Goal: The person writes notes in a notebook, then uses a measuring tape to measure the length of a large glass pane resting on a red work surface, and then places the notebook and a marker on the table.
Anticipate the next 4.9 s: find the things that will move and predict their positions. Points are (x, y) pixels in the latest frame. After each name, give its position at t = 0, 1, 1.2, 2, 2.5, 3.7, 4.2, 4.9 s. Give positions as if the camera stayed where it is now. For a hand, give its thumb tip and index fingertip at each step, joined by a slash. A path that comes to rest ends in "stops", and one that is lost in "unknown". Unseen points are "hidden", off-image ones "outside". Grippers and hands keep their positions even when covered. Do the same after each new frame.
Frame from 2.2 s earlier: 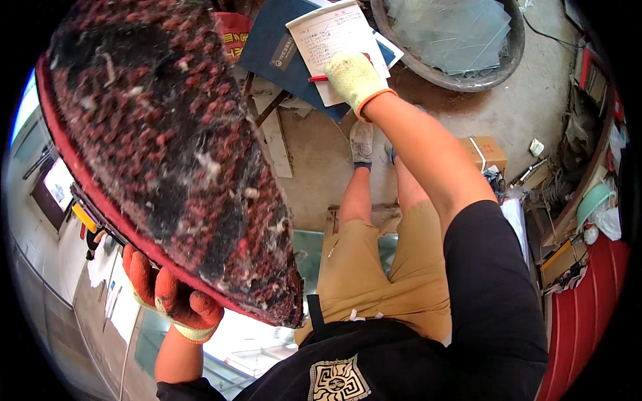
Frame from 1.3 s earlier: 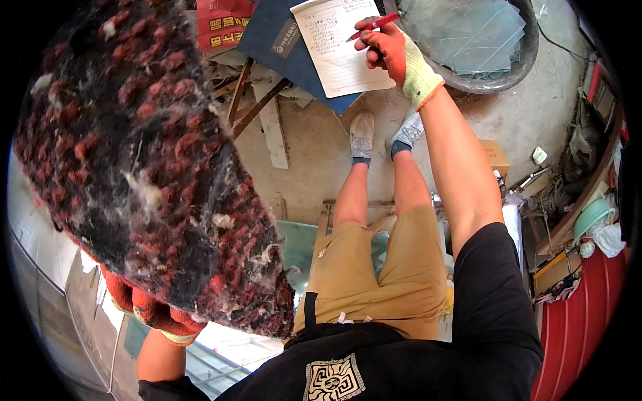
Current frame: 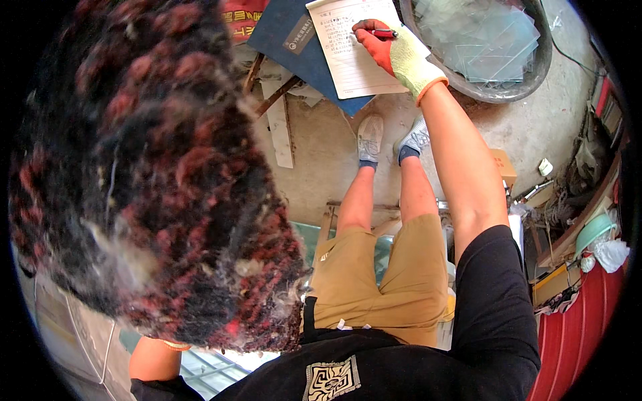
red pen: (377, 33) (380, 32) (376, 33) (375, 35) (396, 34) (83, 235) (79, 239) (75, 234)
yellow tape measure: (68, 206) (68, 206) (68, 206) (68, 206) (68, 206) (68, 206) (73, 176) (76, 181)
left hand: (192, 287)/(139, 266) (191, 294)/(148, 267) (190, 294)/(148, 266) (189, 297)/(153, 261) (191, 297)/(162, 263) (103, 273)/(65, 258) (92, 182)/(78, 152) (95, 189)/(86, 175)
right hand: (359, 34)/(358, 30) (360, 32)/(359, 29) (359, 36)/(357, 31) (358, 38)/(359, 34) (390, 34)/(384, 31) (151, 307)/(78, 231) (119, 268)/(56, 216) (137, 304)/(70, 261)

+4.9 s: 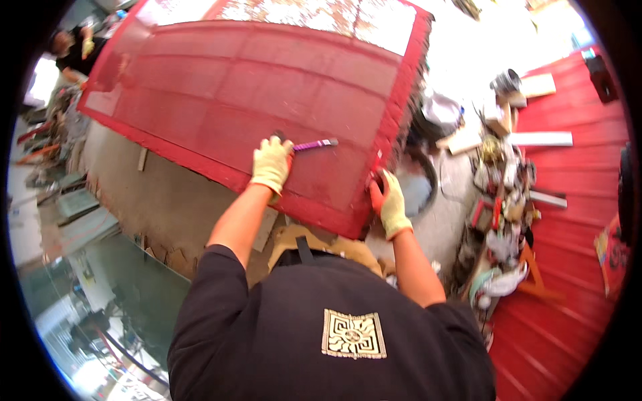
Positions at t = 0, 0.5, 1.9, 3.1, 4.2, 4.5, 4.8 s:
yellow tape measure: (278, 138) (239, 159) (372, 290) (350, 174) (320, 236) stops
left hand: (289, 154)/(288, 145) (252, 153)/(247, 147) (380, 234)/(374, 226) (269, 122)/(268, 107) (270, 115)/(268, 101) stops
right hand: (375, 183)/(381, 170) (358, 189)/(368, 175) (376, 266)/(363, 266) (363, 161)/(351, 161) (333, 217)/(318, 221) stops

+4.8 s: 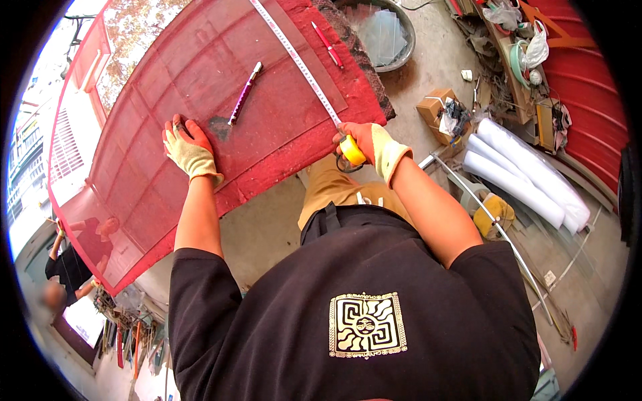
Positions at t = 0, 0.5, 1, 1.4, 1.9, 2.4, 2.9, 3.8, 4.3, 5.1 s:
yellow tape measure: (352, 151) (355, 152) (359, 151) (356, 150) (353, 147) (351, 140) (356, 147) (358, 135) (361, 145) (350, 138)
left hand: (191, 121)/(176, 116) (192, 120)/(178, 115) (165, 128)/(169, 114) unknown

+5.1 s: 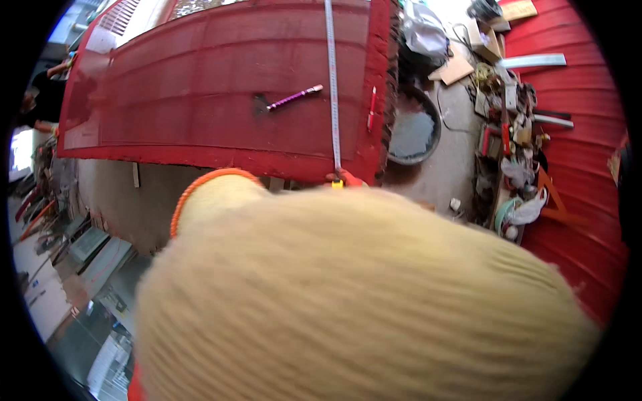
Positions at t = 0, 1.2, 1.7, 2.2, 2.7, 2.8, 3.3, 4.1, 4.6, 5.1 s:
yellow tape measure: (338, 184) (350, 177) (346, 173) (348, 173) (338, 176) (338, 176) (327, 178) (324, 176) (326, 177) (320, 179)
left hand: outside (303, 189)/(298, 173) (189, 96)/(170, 90) (136, 73)/(114, 70) (193, 98)/(195, 100) (223, 106)/(217, 105) (244, 112)/(227, 109) (237, 110)/(221, 106) (234, 117)/(218, 114) (272, 122)/(252, 121)
right hand: (341, 167)/(329, 177) (352, 153)/(340, 159) (351, 151)/(340, 158) (353, 151)/(342, 159) (345, 152)/(335, 159) (343, 155)/(333, 160) (335, 158)/(328, 161) (342, 154)/(329, 163) (343, 153)/(331, 164) (335, 153)/(323, 163)

